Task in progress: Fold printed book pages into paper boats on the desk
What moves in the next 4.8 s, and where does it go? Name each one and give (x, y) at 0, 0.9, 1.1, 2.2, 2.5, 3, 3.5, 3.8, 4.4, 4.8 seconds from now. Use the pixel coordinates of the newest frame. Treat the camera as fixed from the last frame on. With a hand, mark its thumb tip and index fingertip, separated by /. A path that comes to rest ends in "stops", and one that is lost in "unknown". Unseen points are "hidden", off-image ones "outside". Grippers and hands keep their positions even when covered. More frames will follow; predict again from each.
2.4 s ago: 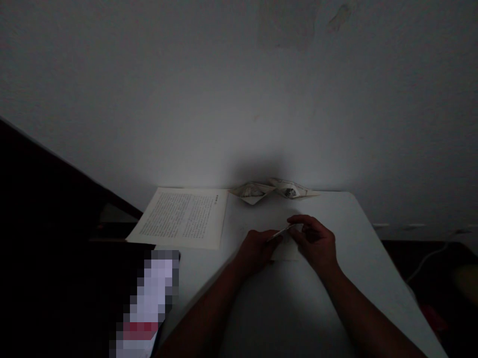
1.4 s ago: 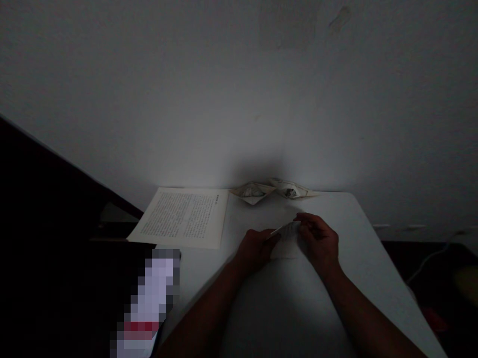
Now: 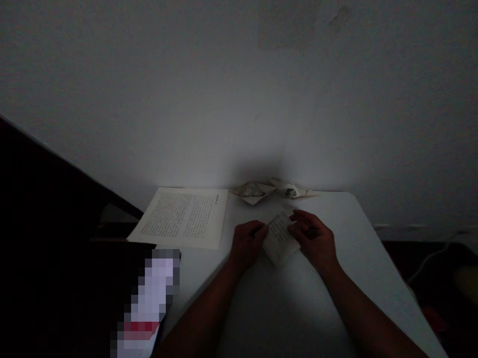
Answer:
folded printed book page: (281, 239) (285, 228) (285, 229) (274, 221) (273, 222) (273, 233) (274, 238) stops
left hand: (268, 227)/(268, 237) (279, 253)/(280, 232) (286, 262)/(283, 237) (278, 241)/(270, 231) (259, 233)/(262, 228) (260, 230)/(261, 226) (261, 230)/(264, 224) (261, 230)/(261, 225) (262, 230)/(256, 230) (261, 229)/(258, 230)
right hand: (290, 228)/(294, 214) (299, 221)/(300, 214) (299, 221)/(299, 214) (284, 234)/(282, 230) (285, 233)/(283, 227) (283, 231)/(282, 230) (282, 228)/(281, 228) stops

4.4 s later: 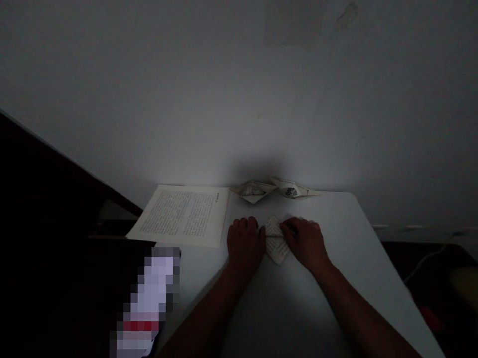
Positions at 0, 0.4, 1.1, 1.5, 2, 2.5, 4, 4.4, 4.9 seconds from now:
left hand: (262, 228)/(257, 229) (262, 228)/(259, 229) (269, 231)/(271, 220) (270, 232)/(271, 219) (269, 231)/(270, 219) (270, 231)/(270, 219) (268, 231)/(268, 220) (267, 229)/(263, 218) (273, 231)/(269, 231)
right hand: (282, 225)/(283, 228) (282, 225)/(283, 227) (281, 227)/(282, 219) (278, 232)/(280, 223) (281, 234)/(282, 224) (283, 234)/(281, 225) (290, 235)/(292, 231) (292, 234)/(292, 232) (290, 238)/(290, 234)

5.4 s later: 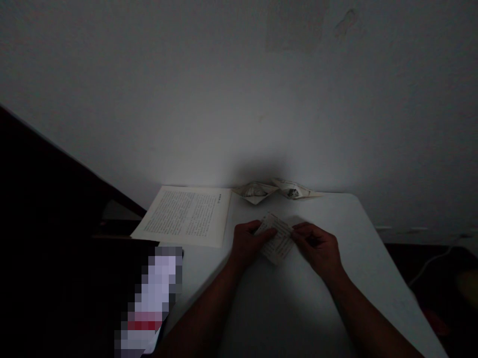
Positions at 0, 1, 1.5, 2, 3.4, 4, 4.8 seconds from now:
folded printed book page: (276, 239) (277, 238) (277, 238) (276, 249) (288, 256) (287, 249) (286, 236)
left hand: (276, 230)/(274, 232) (276, 229)/(273, 230) (277, 229)/(264, 230) (272, 228)/(266, 232) (281, 238)/(277, 249) (279, 233)/(276, 243) (273, 225)/(271, 236)
right hand: (293, 235)/(295, 238) (292, 232)/(297, 236) (294, 231)/(306, 238) (292, 235)/(301, 234) (290, 236)/(301, 233) (287, 238)/(301, 235) (284, 239)/(293, 220)

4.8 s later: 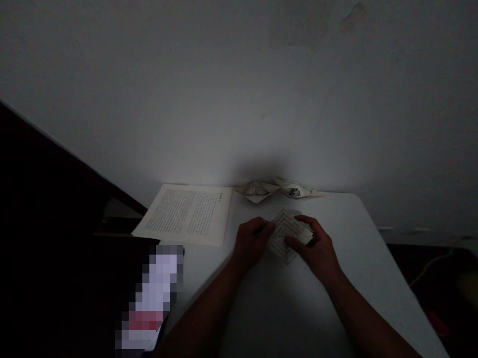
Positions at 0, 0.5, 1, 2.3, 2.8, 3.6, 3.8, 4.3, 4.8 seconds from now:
folded printed book page: (288, 236) (288, 237) (287, 235) (278, 226) (275, 223) (279, 214) (280, 215) (283, 225) (285, 229)
left hand: (274, 225)/(272, 236) (273, 225)/(270, 238) (273, 224)/(271, 237) (262, 216)/(263, 228) (259, 214)/(262, 223) (260, 214)/(262, 219) (263, 219)/(253, 201) (265, 228)/(266, 216) (269, 231)/(270, 222)
right hand: (286, 238)/(294, 220) (286, 238)/(295, 214) (285, 239)/(295, 212) (285, 244)/(295, 211) (284, 246)/(298, 209) (295, 230)/(294, 226) (299, 229)/(299, 223) (305, 232)/(305, 225) (303, 234)/(302, 228)

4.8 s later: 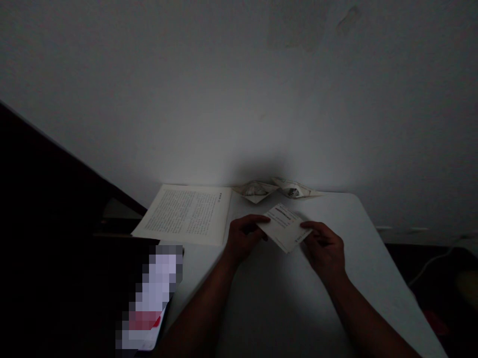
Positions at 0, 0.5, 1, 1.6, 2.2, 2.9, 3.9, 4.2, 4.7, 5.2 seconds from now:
folded printed book page: (284, 229) (284, 226) (282, 219) (283, 218) (284, 220) (281, 231) (282, 231) (281, 232) (281, 230) (277, 225)
left hand: (267, 230)/(269, 222) (269, 231)/(268, 222) (265, 222)/(266, 223) (263, 220)/(264, 224) (266, 222)/(267, 230) (269, 225)/(266, 221) (273, 224)/(269, 228) (272, 225)/(268, 231) (273, 223)/(270, 232) (268, 219)/(267, 227)
right hand: (301, 233)/(301, 227) (303, 235)/(301, 226) (305, 233)/(302, 227) (304, 229)/(300, 226) (305, 228)/(302, 231) (300, 231)/(303, 238) (285, 239)/(285, 248) (285, 240)/(287, 250) (285, 238)/(284, 251) (279, 239)/(282, 253)

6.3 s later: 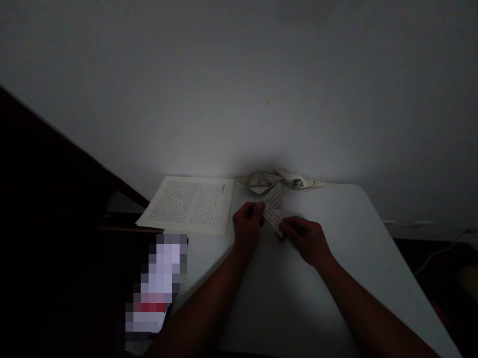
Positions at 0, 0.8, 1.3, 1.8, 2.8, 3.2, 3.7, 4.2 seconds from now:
folded printed book page: (273, 207) (286, 220) (277, 231) stops
left hand: (265, 203)/(264, 213) (278, 213)/(276, 221) (269, 222)/(266, 221) (271, 222)/(277, 210) (272, 225)/(277, 214) stops
right hand: (281, 225)/(279, 231) (291, 216)/(287, 221) (285, 223)/(284, 219) (283, 229)/(279, 226) (283, 227)/(281, 210) (284, 224)/(281, 209) (282, 228)/(281, 210) (282, 253)/(282, 210)

